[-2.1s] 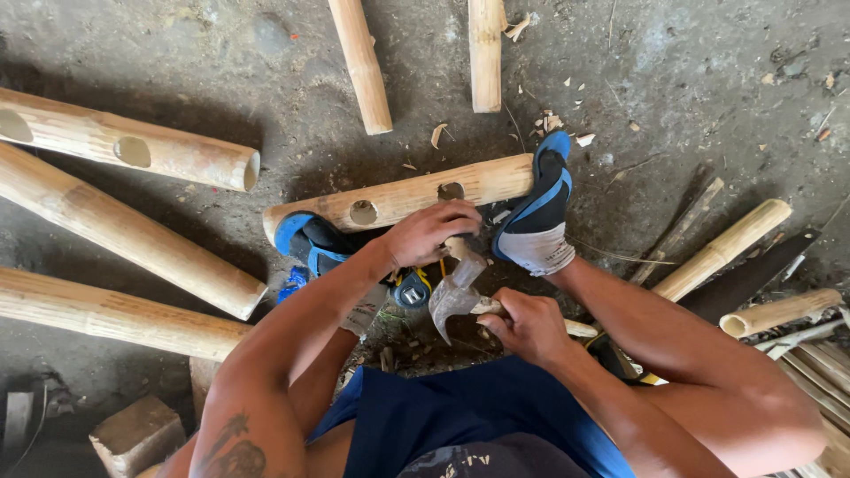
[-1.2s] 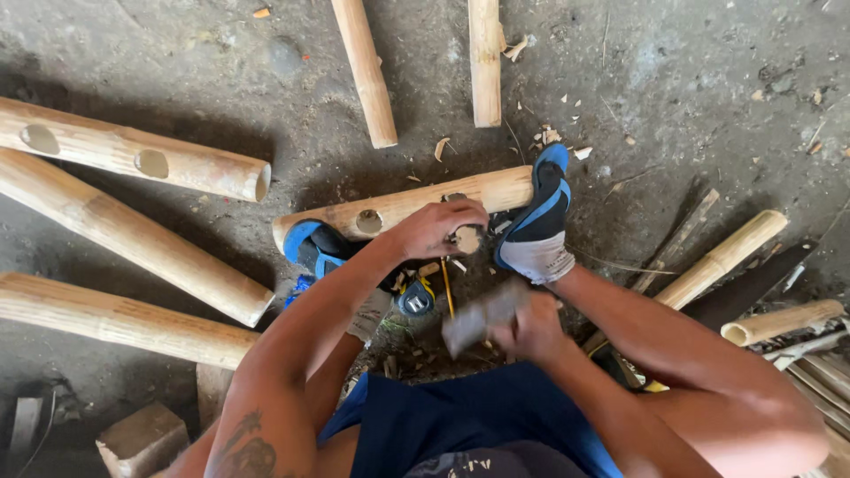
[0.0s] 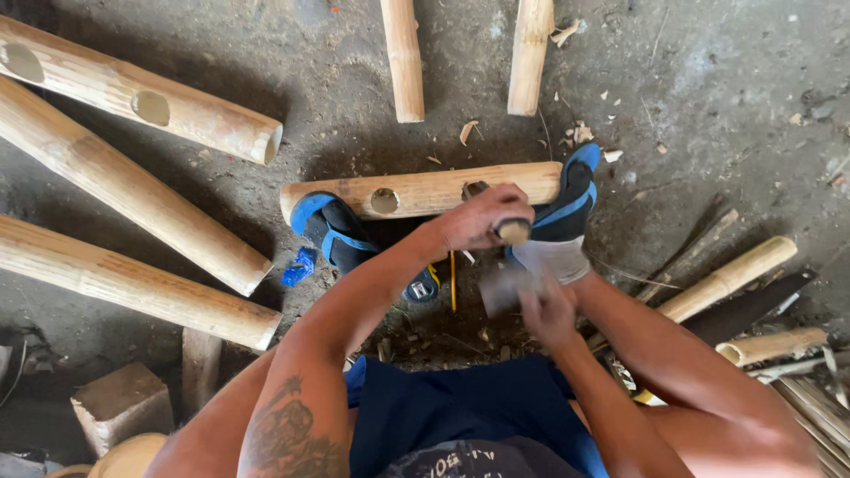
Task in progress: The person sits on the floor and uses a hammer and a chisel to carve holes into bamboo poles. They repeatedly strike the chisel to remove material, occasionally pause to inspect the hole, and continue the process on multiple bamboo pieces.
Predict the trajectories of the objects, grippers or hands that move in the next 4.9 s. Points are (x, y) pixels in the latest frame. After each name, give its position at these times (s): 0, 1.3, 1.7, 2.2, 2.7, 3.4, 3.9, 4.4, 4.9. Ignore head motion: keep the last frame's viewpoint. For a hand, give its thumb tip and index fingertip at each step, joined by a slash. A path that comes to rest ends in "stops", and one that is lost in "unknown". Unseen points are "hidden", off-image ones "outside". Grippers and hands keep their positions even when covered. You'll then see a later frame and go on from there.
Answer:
claw hammer with wooden handle: (526, 292) (493, 299) (494, 301) (483, 290) (502, 264) (535, 280) (525, 271) (521, 285) (498, 289)
short dark-handled chisel: (505, 223) (460, 225) (462, 224) (461, 225) (479, 209) (499, 214) (496, 211) (462, 222) (460, 220)
left hand: (498, 241)/(525, 212) (445, 246)/(477, 231) (443, 243)/(478, 230) (457, 241)/(477, 219) (502, 232)/(511, 202) (500, 236)/(532, 224) (492, 235)/(519, 214) (441, 237)/(478, 231) (440, 235)/(475, 226)
right hand: (527, 289)/(526, 277) (485, 310)/(497, 298) (486, 314)/(502, 303) (475, 299)/(489, 295) (497, 269)/(499, 268) (529, 283)/(526, 277) (517, 272)/(513, 257) (514, 294)/(522, 290) (490, 301)/(509, 296)

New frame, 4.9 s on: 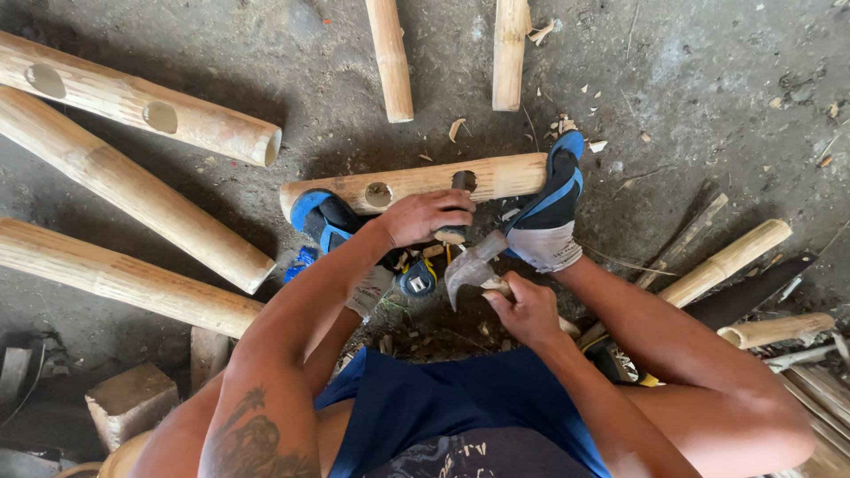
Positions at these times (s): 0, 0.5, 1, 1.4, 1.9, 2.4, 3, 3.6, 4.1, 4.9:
claw hammer with wooden handle: (493, 281) (468, 251) (503, 215) (540, 199) (568, 242) (586, 243) (747, 219) (692, 207) outside (527, 120)
short dark-handled chisel: (456, 216) (443, 198) (445, 95) (436, 130) stops
narrow bamboo pole: (510, 48) (510, 48) (510, 48) outside (552, 52) (518, 177) (562, 213) (560, 223) (564, 202) (467, 177)
left hand: (436, 232)/(468, 220) (440, 219)/(463, 196) (455, 116)/(438, 73) (512, 99)/(469, 64) (516, 116)/(471, 70) (491, 160)/(488, 125) (511, 181)/(517, 121) (512, 187)/(518, 136) (522, 184)/(518, 140) (547, 249)/(534, 199)
right hand: (486, 293)/(504, 288) (462, 268)/(488, 267) (489, 220)/(497, 220) (523, 200)/(526, 210) (548, 230)/(550, 238) (566, 237)/(566, 244) (693, 206)/(724, 173) (650, 234)/(699, 223) (766, 210)/(799, 200) (517, 195)/(528, 184)

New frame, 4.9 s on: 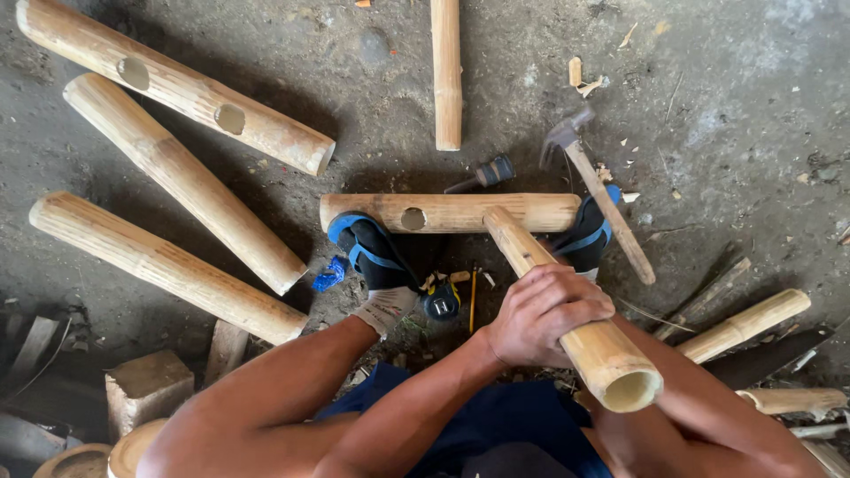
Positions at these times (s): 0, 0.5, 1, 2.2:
narrow bamboo pole: (558, 295) (581, 335) (557, 363) (561, 367)
yellow pencil: (473, 300) (509, 268) (555, 228) (524, 222)
left hand: (603, 349)/(605, 306) (588, 361)/(611, 320) (574, 388)/(588, 355) (569, 388)/(577, 357)
right hand: (563, 268)/(576, 259) (535, 280)/(539, 272) (532, 227)/(527, 221) (509, 219)/(512, 217)

